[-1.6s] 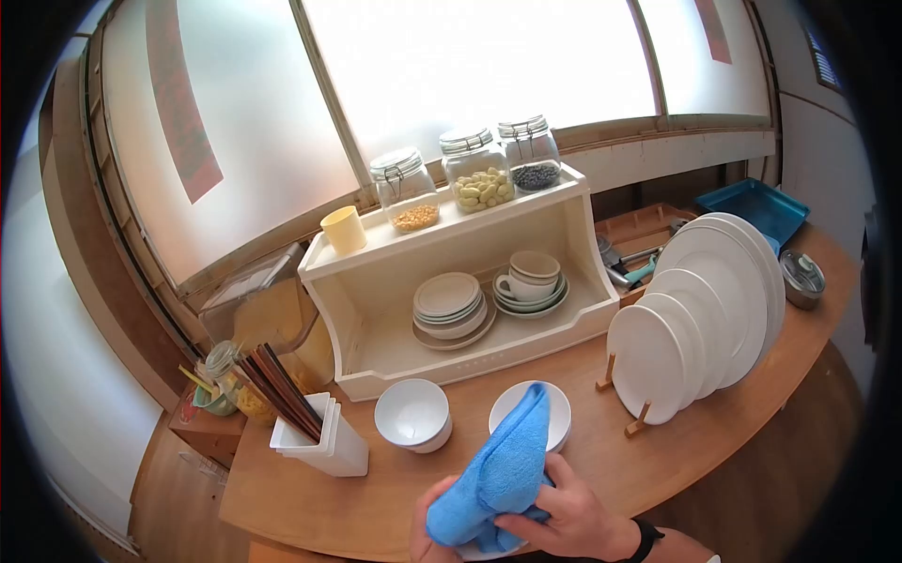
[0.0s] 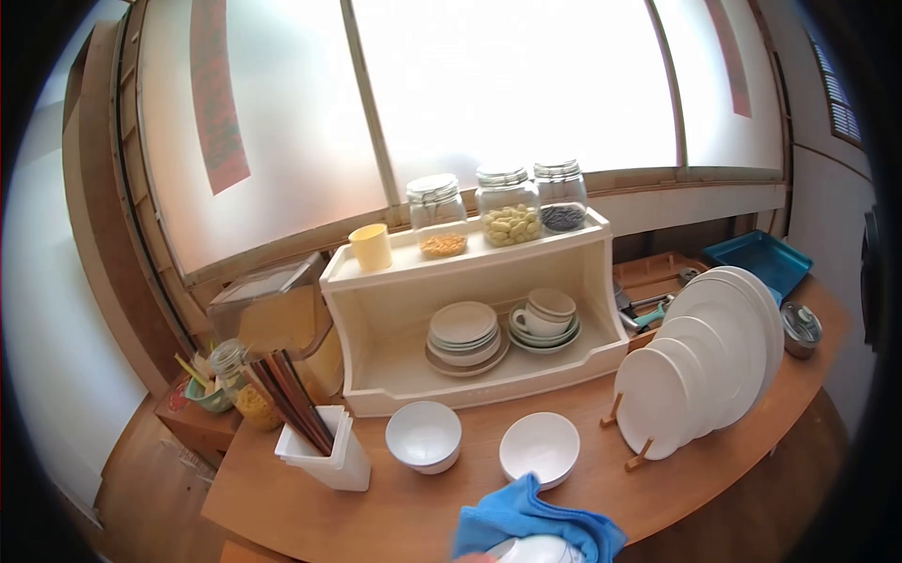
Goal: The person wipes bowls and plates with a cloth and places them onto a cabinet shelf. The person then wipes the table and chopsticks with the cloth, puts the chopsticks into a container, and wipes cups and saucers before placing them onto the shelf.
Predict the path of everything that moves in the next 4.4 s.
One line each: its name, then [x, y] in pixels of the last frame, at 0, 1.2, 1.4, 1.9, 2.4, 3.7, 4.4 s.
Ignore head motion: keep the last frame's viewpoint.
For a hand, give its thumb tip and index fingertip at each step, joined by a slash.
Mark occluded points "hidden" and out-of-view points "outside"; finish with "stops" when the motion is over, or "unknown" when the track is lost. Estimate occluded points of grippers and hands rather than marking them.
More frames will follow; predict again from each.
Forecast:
blue cloth: [536, 518] [530, 532] [545, 532] [554, 540] [585, 530] [582, 555] [581, 555]
white bowl with blue pattern: [536, 552] outside outside outside outside [539, 443] [538, 444]
left hand: outside outside outside outside outside [520, 414]/[516, 419] [483, 411]/[476, 401]
right hand: [547, 542]/[542, 519] [460, 559]/outside [516, 503]/[503, 521] [548, 539]/[522, 537] [536, 510]/[504, 510] outside outside

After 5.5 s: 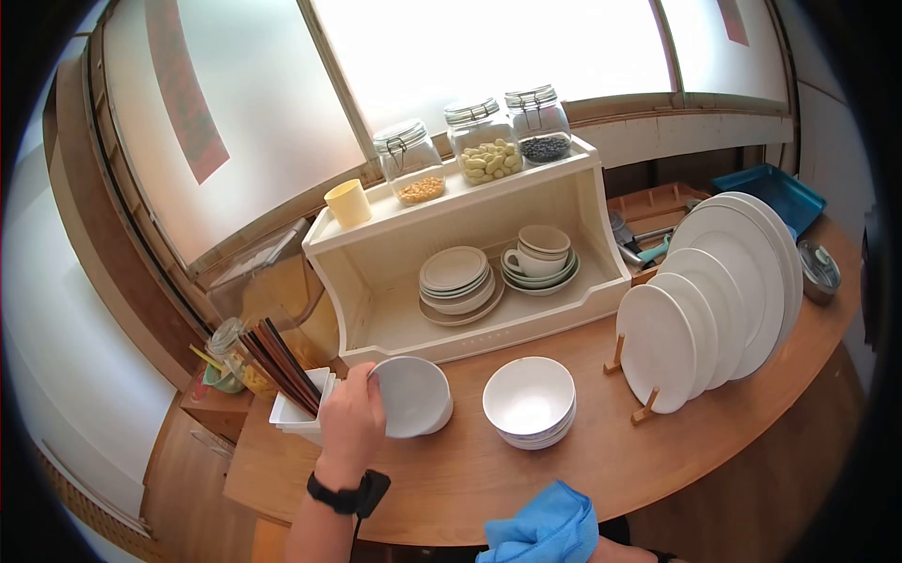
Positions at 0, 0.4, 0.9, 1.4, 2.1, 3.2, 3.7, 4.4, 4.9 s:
blue cloth: [545, 528] [543, 497] [526, 495] [538, 507] [492, 528] [551, 508] [487, 519] [560, 503] [506, 495]
white bowl with red flowers: [409, 396] [507, 540] [507, 538] [515, 550] [513, 550] [514, 552] [528, 548] stops
left hand: [377, 380]/[372, 372] outside/[494, 537] outside outside outside outside outside outside outside
right hand: outside/[512, 559] outside/[517, 560] [580, 551]/[534, 553] [570, 549]/[532, 559] [512, 516]/[475, 550] [515, 517]/[456, 544] [505, 381]/[437, 374] [548, 510]/[489, 534] [526, 509]/[497, 501]

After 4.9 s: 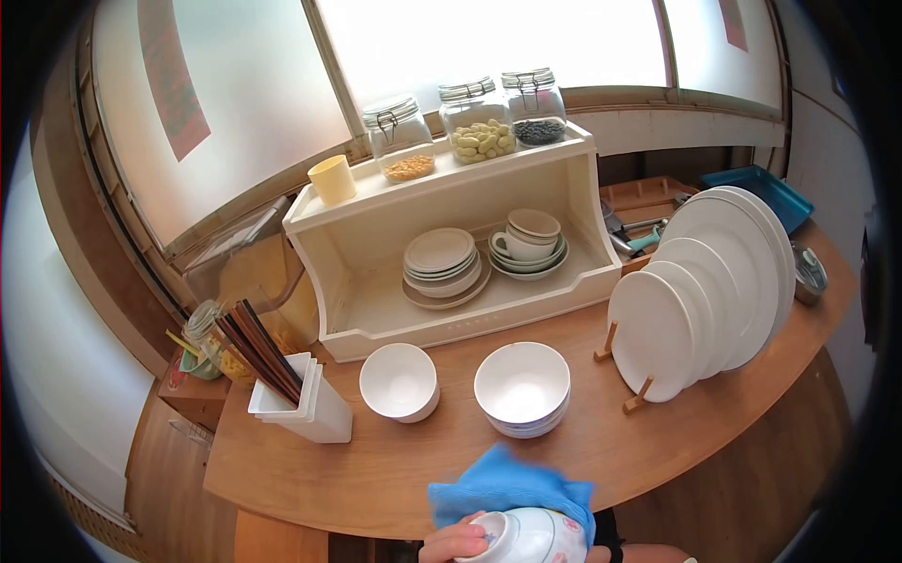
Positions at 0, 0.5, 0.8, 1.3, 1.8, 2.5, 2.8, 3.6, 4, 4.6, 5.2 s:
blue cloth: [510, 488] [609, 506] [644, 489] [647, 484] [630, 493] [625, 497] [613, 505] [547, 495] [545, 499] [546, 503] [520, 509]
white bowl with red flowers: [530, 538] [468, 394] [511, 370] [525, 376] stops
plain white bowl: [397, 380] [397, 380] [397, 380] [397, 380] [397, 380] [395, 379] [393, 380] [504, 544] [508, 552] [496, 533] [505, 538]
left hand: outside [422, 369]/[437, 352] [476, 351]/[484, 343] [499, 358]/[507, 339] [497, 337]/[508, 342] [380, 372]/[368, 358] [368, 372]/[371, 356] outside/[492, 553] outside outside outside
right hand: [529, 502]/[504, 496] [551, 560]/[549, 500] [605, 531]/[627, 469] [594, 544]/[604, 465] [587, 531]/[598, 461] [578, 540]/[600, 458] [577, 533]/[589, 459] [538, 512]/[539, 454] [520, 507]/[516, 451] [499, 507]/[488, 453] [489, 514]/[476, 460]

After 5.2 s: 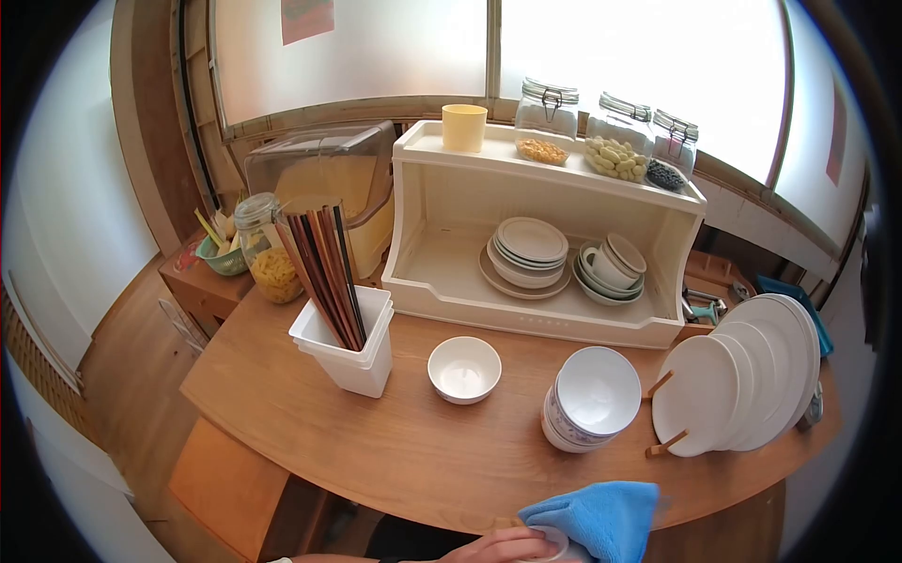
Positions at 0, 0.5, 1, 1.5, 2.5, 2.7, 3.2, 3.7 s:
blue cloth: [599, 518] [607, 506] [605, 506] [583, 503] [584, 510] [564, 509] [546, 511] [591, 516]
plain white bowl: [555, 545] [558, 538] [547, 543] [544, 537] [534, 521] [545, 528] [553, 535] [541, 538]
left hand: outside outside/[557, 536] [521, 555]/[552, 525] outside/[559, 537] [507, 546]/[524, 528] outside/[540, 549] outside outside
right hand: [562, 518]/[571, 463] [563, 517]/[571, 462] [564, 518]/[570, 461] [564, 521]/[572, 461] [529, 540]/[536, 469] [525, 544]/[531, 472] [505, 555]/[509, 487] outside/[503, 502]

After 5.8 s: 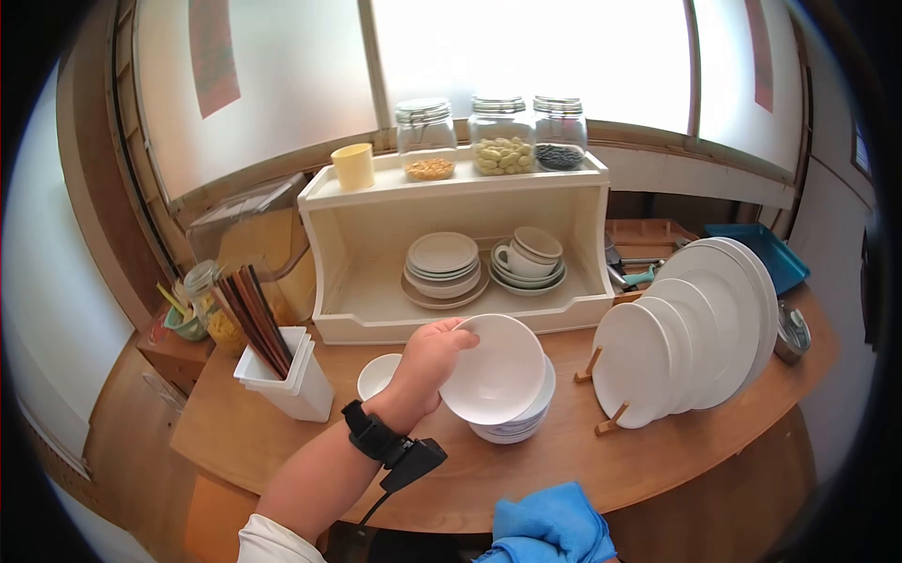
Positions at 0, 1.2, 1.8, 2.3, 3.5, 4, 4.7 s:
blue cloth: hidden [569, 515] [572, 516] [517, 505] [409, 511] [483, 521] [496, 511]
plain white bowl: [492, 369] [507, 378] stops
small cream-white bowl: [378, 377] [378, 377] [393, 385] [407, 468] [445, 545] [445, 541] [393, 492]
left hand: [473, 337]/[488, 325] [487, 337]/[485, 345] [381, 381]/[370, 370] [385, 459]/[375, 430] outside [442, 557]/[436, 533] [392, 509]/[384, 467]

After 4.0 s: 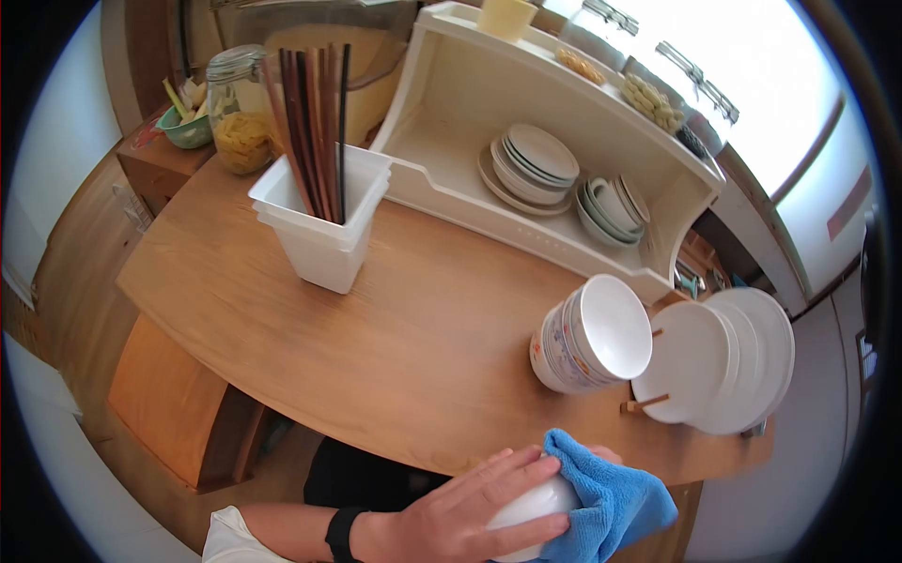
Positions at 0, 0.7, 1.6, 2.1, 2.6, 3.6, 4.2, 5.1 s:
blue cloth: [609, 500] [586, 475] [611, 446] [601, 508] [621, 513] [584, 492] [645, 453] [642, 449]
small cream-white bowl: [536, 515] [464, 439] [542, 507] [504, 521] [523, 535] [542, 498] [618, 305] [629, 329]
left hand: [522, 534]/[565, 515] [452, 458]/[471, 403] [534, 532]/[560, 499] outside/[539, 551] outside [533, 528]/[548, 501] [638, 263]/[640, 259] [641, 284]/[632, 283]
right hand: [539, 419]/[573, 424] [542, 474]/[556, 452] [558, 501]/[551, 444] [545, 518]/[564, 464] [542, 503]/[528, 495] [537, 527]/[524, 485] [634, 445]/[641, 434] [668, 343]/[673, 334]

